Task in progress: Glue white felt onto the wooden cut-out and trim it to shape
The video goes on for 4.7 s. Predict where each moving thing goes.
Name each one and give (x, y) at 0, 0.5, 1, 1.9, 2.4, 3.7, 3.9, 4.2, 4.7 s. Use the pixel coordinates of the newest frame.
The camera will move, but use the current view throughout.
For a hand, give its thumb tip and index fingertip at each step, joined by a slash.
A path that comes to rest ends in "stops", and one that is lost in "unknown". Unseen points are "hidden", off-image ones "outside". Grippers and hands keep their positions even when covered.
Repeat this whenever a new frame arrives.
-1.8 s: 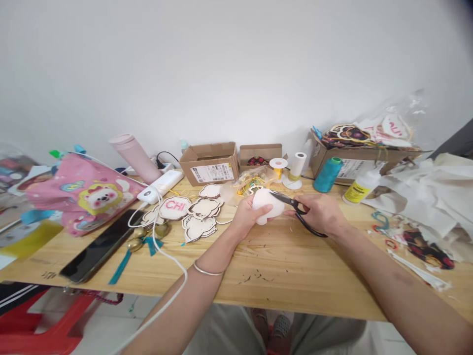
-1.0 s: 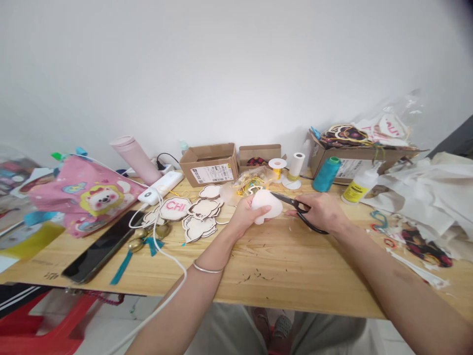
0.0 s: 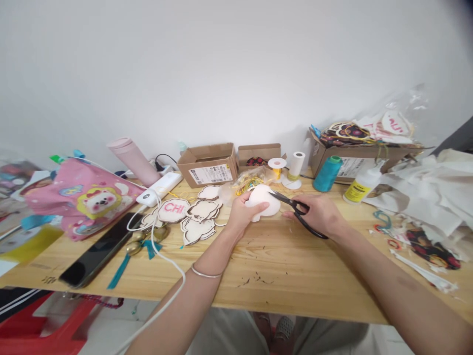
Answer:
left hand: (271, 203)/(265, 193) (264, 198)/(257, 188) (265, 197)/(260, 191) (272, 201)/(269, 196) (273, 202)/(269, 197) (270, 205)/(267, 199) (267, 203)/(263, 193) (262, 197)/(259, 188) (264, 197)/(260, 187)
right hand: (283, 211)/(296, 211) (281, 214)/(291, 214) (283, 210)/(289, 209) (282, 207)/(291, 207) (282, 207)/(292, 207) (289, 208)/(301, 210) (283, 210)/(296, 214) (280, 211)/(288, 211) (279, 209)/(288, 205)

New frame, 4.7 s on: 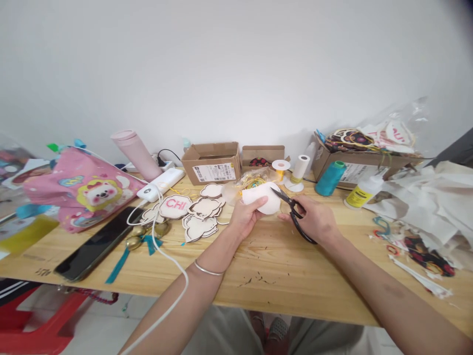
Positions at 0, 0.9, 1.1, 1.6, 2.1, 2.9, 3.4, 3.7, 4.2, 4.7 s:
black scissors: (293, 206) (293, 206) (294, 206) (298, 206) (300, 208) (310, 214) (302, 212) (302, 211) (304, 213) (307, 215)
wooden cut-out with white felt: (263, 198) (265, 199) (264, 200) (264, 202) (263, 205) (268, 206) (271, 209) (272, 209) (272, 211) (272, 215)
left hand: (269, 197)/(265, 188) (272, 198)/(266, 189) (271, 199)/(266, 190) (271, 201)/(267, 192) (270, 206)/(267, 196) (274, 207)/(272, 197) (279, 211)/(276, 200) (279, 212)/(277, 201) (280, 213)/(275, 203) (278, 218)/(273, 208)
right hand: (283, 211)/(291, 207) (281, 209)/(291, 209) (282, 209)/(294, 211) (288, 208)/(300, 212) (292, 210)/(303, 211) (297, 224)/(301, 217) (295, 218)/(297, 212) (295, 216)/(298, 211) (298, 216)/(305, 217) (302, 216)/(310, 219)

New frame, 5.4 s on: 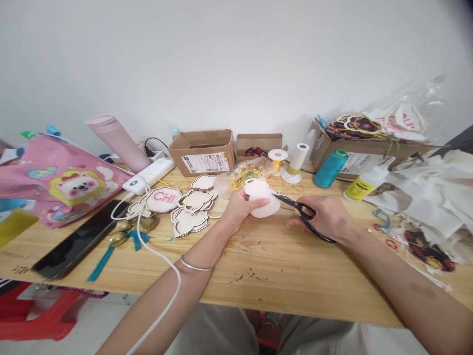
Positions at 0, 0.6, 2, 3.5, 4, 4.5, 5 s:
right hand: (292, 217)/(302, 214) (292, 209)/(298, 205) (291, 215)/(300, 210) (292, 208)/(298, 207) (294, 208)/(301, 206) (293, 208)/(302, 208) (292, 215)/(302, 212)

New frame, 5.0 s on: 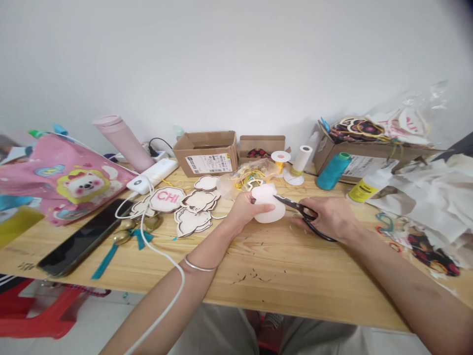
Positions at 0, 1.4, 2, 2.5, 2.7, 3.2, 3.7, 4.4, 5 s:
black scissors: (302, 210) (325, 198) (315, 196) (307, 192) (307, 196) (321, 199) (300, 207) (296, 211) (306, 206)
wooden cut-out with white felt: (268, 203) (272, 207) (273, 206) (277, 196) (275, 193) (269, 197) (276, 211) (275, 215) (274, 214)
left hand: (277, 207)/(273, 199) (274, 199)/(276, 201) (265, 195)/(276, 195) (264, 201)/(274, 190) (275, 206)/(277, 192) (272, 195)/(269, 191) (279, 204)/(280, 199) stops
right hand: (295, 216)/(305, 214) (307, 197)/(311, 193) (298, 204)/(300, 195) (291, 197)/(294, 187) (291, 196)/(296, 188) (304, 193)/(307, 186) (288, 213)/(290, 204) (286, 216)/(293, 213) (291, 214)/(290, 202)

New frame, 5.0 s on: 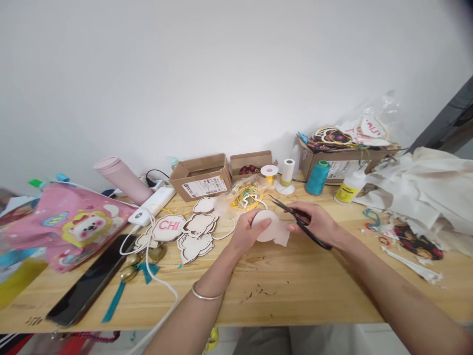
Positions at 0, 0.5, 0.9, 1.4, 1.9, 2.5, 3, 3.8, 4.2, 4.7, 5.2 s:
black scissors: (298, 216) (293, 223) (294, 225) (303, 212) (295, 222) (292, 220) (290, 211) (284, 199) (279, 207) stops
wooden cut-out with white felt: (270, 228) (276, 235) (276, 238) (274, 234) (273, 232) (270, 231) (256, 206) (252, 207) (246, 209) stops
left hand: (272, 220)/(273, 219) (278, 227)/(282, 222) (278, 230)/(283, 223) (277, 227)/(279, 225) (276, 226)/(280, 221) (273, 225)/(277, 220) (257, 212)/(266, 205) (257, 207)/(252, 198) (252, 206)/(245, 195) stops
right hand: (285, 226)/(283, 213) (286, 231)/(286, 220) (288, 231)/(288, 223) (287, 217)/(289, 216) (287, 232)/(288, 219) (286, 229)/(287, 216) (276, 205)/(280, 217) (269, 205)/(271, 198) (269, 213)/(274, 206) (267, 214)/(273, 207) (267, 214)/(277, 211)

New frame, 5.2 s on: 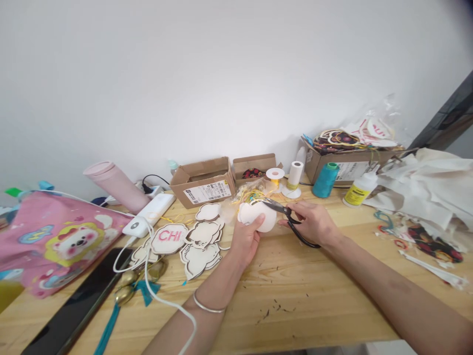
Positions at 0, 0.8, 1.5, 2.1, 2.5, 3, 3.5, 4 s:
black scissors: (289, 213) (291, 214) (290, 213) (294, 215) (308, 207) (293, 214) stops
left hand: (265, 214)/(256, 201) (266, 214)/(257, 201) (268, 216)/(258, 200) (269, 219)/(262, 205) (269, 219)/(262, 205) (268, 217)/(262, 203) (270, 220)/(265, 205) (273, 224)/(267, 208)
right hand: (279, 220)/(288, 216) (282, 223)/(284, 210) (282, 221)/(287, 213) (286, 220)/(294, 215) (292, 211)/(296, 211) (284, 222)/(291, 217) (285, 222)/(291, 216) (288, 221)/(296, 218)

